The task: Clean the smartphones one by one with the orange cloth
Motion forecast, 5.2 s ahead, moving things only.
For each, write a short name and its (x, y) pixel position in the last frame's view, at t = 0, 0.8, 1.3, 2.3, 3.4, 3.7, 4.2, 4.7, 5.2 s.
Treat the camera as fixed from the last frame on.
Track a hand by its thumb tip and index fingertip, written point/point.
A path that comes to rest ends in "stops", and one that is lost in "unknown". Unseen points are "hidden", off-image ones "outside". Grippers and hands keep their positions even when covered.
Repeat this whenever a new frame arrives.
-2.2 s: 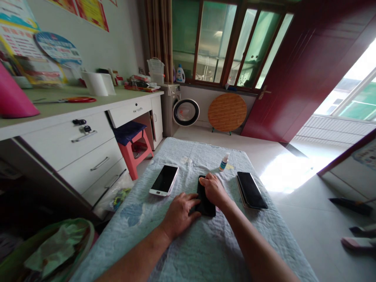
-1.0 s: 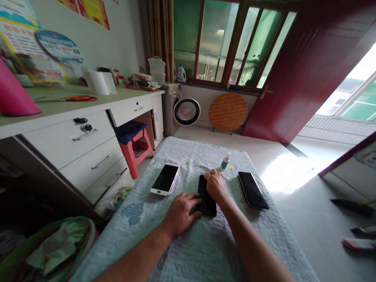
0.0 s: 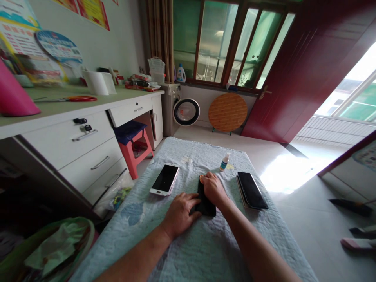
orange cloth: (201, 179) (209, 185) (200, 207) (212, 208) (215, 203) (217, 216) (216, 202) (217, 224) (214, 200)
right hand: (205, 181)/(203, 186) (211, 187)/(208, 191) (205, 209)/(203, 217) (217, 209)/(218, 218) (221, 208)/(218, 208) (220, 219)/(217, 222) (214, 200)/(214, 206) (220, 223)/(215, 226) (215, 201)/(214, 206)

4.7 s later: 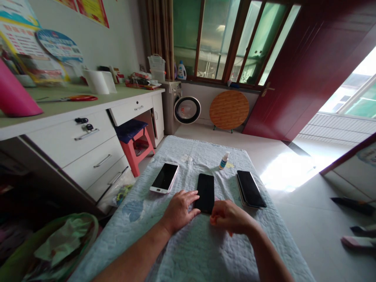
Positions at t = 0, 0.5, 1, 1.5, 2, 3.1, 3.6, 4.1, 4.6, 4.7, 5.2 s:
black smartphone with a white label on its back: (205, 193) (205, 193) (206, 193) (205, 193) (205, 194) (194, 185) (193, 185) (199, 188) (200, 189) (200, 190) (202, 191)
orange cloth: (215, 221) (212, 198) (225, 216) (212, 203) (220, 209) (209, 209) (210, 209) (212, 206) (213, 207) (213, 207) (216, 206)
left hand: (198, 211)/(201, 198) (199, 211)/(201, 198) (198, 211)/(201, 198) (198, 210)/(201, 198) (197, 210)/(200, 198) (195, 198)/(193, 183) (192, 194)/(192, 185) (196, 196)/(197, 187) (196, 204)/(194, 184) (196, 204)/(195, 184) (197, 209)/(197, 188)
right hand: (218, 220)/(213, 223) (213, 199)/(213, 203) (216, 206)/(216, 209) (214, 204)/(212, 208) (214, 199)/(215, 204) (206, 200)/(205, 202) (204, 199)/(204, 200) (207, 194)/(207, 196) (208, 194)/(208, 195) stops

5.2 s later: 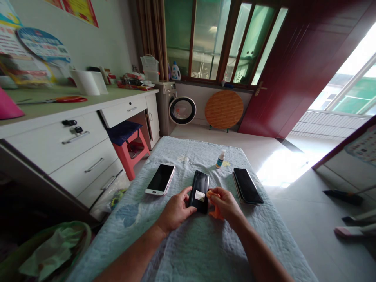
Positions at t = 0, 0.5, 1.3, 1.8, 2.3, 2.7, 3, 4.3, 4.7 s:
orange cloth: (214, 205) (213, 204) (213, 204) (204, 194) (200, 200) (199, 197) (206, 190) (205, 191) (206, 179)
left hand: (194, 210)/(194, 188) (195, 211)/(194, 190) (194, 210)/(194, 192) (196, 212)/(194, 197) (197, 211)/(196, 192) stops
right hand: (207, 193)/(207, 194) (209, 195)/(208, 194) (209, 194)/(208, 195) (207, 195)/(202, 197) (205, 202)/(200, 205) (205, 199)/(201, 203) (209, 193)/(204, 195) (209, 197)/(204, 197) (207, 181)/(206, 186)

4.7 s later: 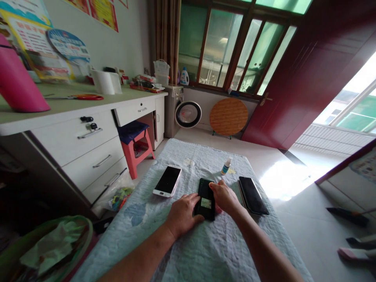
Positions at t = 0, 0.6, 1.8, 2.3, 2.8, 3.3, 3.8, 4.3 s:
orange cloth: (211, 185) (201, 180) (203, 180) (202, 180) (202, 180) (201, 177) (197, 185) (202, 177)
right hand: (213, 187)/(212, 192) (204, 184)/(201, 186) (205, 183)/(202, 186) (205, 184)/(202, 187) (206, 186)/(203, 187) (205, 182)/(200, 182) (200, 188)/(197, 191) (206, 182)/(201, 182)

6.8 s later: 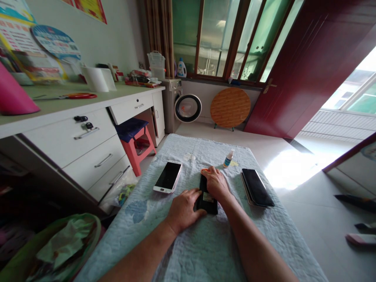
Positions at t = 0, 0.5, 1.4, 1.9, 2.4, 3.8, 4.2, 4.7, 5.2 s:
orange cloth: (204, 172) (217, 173) (213, 177) (205, 177) (215, 174) (214, 172) (205, 170) (207, 170) (215, 174)
right hand: (208, 178)/(202, 176) (219, 180)/(216, 180) (215, 182)/(213, 185) (208, 183)/(205, 185) (216, 177)/(213, 178) (216, 173)/(213, 176) (207, 172)/(204, 174) (210, 172)/(208, 174) (218, 176)/(215, 178)

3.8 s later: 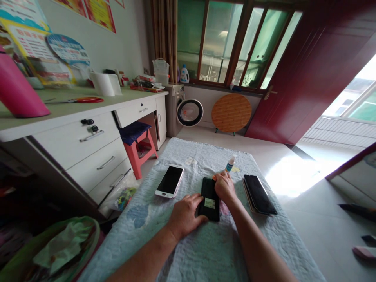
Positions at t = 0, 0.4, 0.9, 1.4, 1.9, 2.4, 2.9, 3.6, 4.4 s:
orange cloth: (215, 178) (206, 175) (209, 175) (217, 179) (215, 186) (213, 184) (202, 189) (214, 180) (203, 182)
right hand: (217, 179)/(214, 181) (209, 177)/(206, 179) (211, 177)/(209, 179) (220, 182)/(216, 184) (216, 186)/(216, 193) (217, 184)/(214, 188) (205, 191)/(200, 193) (216, 184)/(212, 185) (208, 190)/(203, 190)

